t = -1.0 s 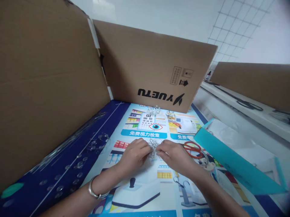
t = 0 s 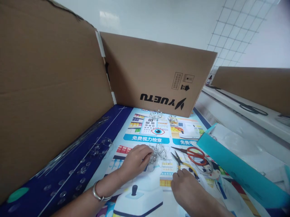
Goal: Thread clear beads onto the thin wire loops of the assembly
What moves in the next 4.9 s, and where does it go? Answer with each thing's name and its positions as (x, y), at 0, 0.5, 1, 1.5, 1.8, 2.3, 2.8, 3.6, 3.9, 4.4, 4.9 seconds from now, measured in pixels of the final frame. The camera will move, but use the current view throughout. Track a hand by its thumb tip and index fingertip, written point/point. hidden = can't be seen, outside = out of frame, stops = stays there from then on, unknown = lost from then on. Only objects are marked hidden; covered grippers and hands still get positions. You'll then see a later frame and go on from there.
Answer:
silver wire loop assembly with clear beads: (157, 155) (158, 157) (154, 160) (151, 161) (152, 162) (156, 156) (158, 157) (157, 157) (157, 156) (155, 155) (157, 153)
left hand: (149, 155)/(154, 154) (152, 159)/(157, 159) (155, 156)/(155, 158) (153, 149)/(153, 156) (154, 149)/(155, 158) (147, 144)/(148, 150) (150, 152)/(149, 155) (148, 151)/(150, 149) (149, 154)/(151, 151) (146, 150)/(149, 149) (146, 149)/(150, 147)
right hand: (178, 187)/(177, 189) (168, 157)/(165, 158) (159, 153)/(157, 155) (157, 155)/(152, 150) (159, 155)/(154, 151) (165, 145)/(163, 147) (168, 150)/(167, 155) stops

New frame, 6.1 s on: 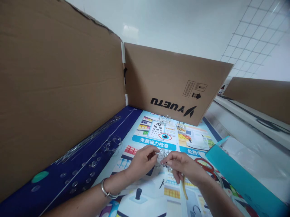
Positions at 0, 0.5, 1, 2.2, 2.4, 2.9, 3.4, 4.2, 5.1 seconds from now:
silver wire loop assembly with clear beads: (163, 159) (162, 158) (163, 160) (161, 161) (160, 160) (159, 160) (159, 156) (160, 161) (158, 163)
left hand: (155, 156)/(160, 154) (155, 154)/(159, 151) (154, 151)/(158, 149) (154, 147)/(154, 144) (153, 146)/(154, 143) (153, 146)/(153, 143) (153, 147)/(155, 143) (152, 148)/(155, 145) (150, 154)/(149, 159)
right hand: (168, 161)/(167, 165) (169, 157)/(167, 161) (173, 155)/(171, 160) (172, 162)/(172, 167) (172, 163)/(172, 168) (169, 167)/(166, 170) (170, 167)/(168, 171) (171, 166)/(169, 171) (170, 170)/(168, 174)

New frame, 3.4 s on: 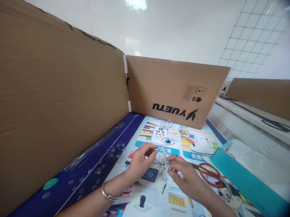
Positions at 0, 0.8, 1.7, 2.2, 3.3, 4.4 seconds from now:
silver wire loop assembly with clear beads: (162, 162) (163, 166) (161, 169) stops
left hand: (155, 152)/(157, 148) (154, 153)/(157, 150) (153, 160)/(152, 165) (153, 159)/(151, 165) (152, 163)/(154, 166) (152, 161)/(156, 162)
right hand: (173, 172)/(171, 176) (173, 172)/(172, 176) (172, 175)/(171, 180) (170, 177)/(168, 182) stops

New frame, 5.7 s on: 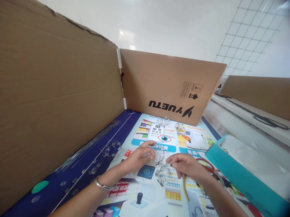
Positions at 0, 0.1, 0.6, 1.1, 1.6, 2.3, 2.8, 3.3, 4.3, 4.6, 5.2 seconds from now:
silver wire loop assembly with clear beads: (161, 166) (161, 166) (161, 163) (160, 167) (159, 171) (155, 171) (156, 172) (160, 174) stops
left hand: (153, 157)/(154, 160) (153, 157)/(155, 160) (153, 153)/(157, 156) (152, 156)/(157, 156) (154, 159)/(159, 161) (157, 159)/(160, 163) (154, 163)/(156, 166) (154, 162)/(156, 166) (154, 162)/(156, 166) (154, 162)/(156, 166) (154, 162)/(159, 166)
right hand: (174, 165)/(172, 167) (174, 164)/(172, 166) (175, 164)/(172, 167) (172, 166)/(171, 170) (165, 168)/(165, 173) (157, 182)/(154, 184) (160, 182)/(158, 185) (165, 166)/(162, 169) (163, 164)/(164, 166) (163, 162)/(165, 169) (163, 163)/(163, 166)

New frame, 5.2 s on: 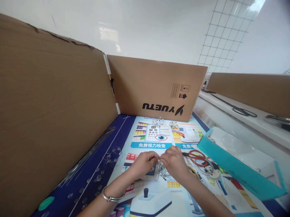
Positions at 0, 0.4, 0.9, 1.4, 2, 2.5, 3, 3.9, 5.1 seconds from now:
left hand: (155, 160)/(159, 162) (155, 160)/(159, 163) (156, 162)/(160, 162) (156, 159)/(157, 161) (154, 160)/(155, 162) (155, 160)/(154, 162) (152, 157)/(152, 158) (161, 163)/(162, 165) (158, 163)/(160, 165)
right hand: (162, 159)/(163, 162) (162, 159)/(162, 162) (162, 159)/(161, 161) (161, 159)/(160, 161) (161, 159)/(160, 160) (161, 159)/(163, 162) (164, 157)/(164, 160) (169, 160)/(167, 162) (168, 159)/(167, 160)

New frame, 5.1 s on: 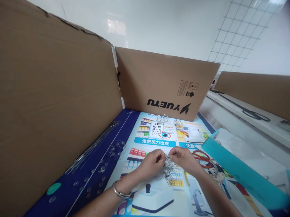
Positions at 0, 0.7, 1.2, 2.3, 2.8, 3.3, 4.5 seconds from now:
silver wire loop assembly with clear beads: (168, 169) (166, 169) (165, 169) (165, 170) (165, 169) (165, 169) (165, 176)
left hand: (162, 160)/(164, 163) (157, 158)/(159, 159) (159, 159)/(162, 161) (162, 163)/(164, 164) (159, 162)/(162, 163) (159, 163)/(161, 163) (165, 165)/(165, 165)
right hand: (172, 157)/(171, 158) (173, 159)/(171, 161) (171, 161)/(168, 164) (171, 163)/(170, 166) (172, 163)/(170, 165) (171, 164)/(170, 166) (172, 166)/(170, 167)

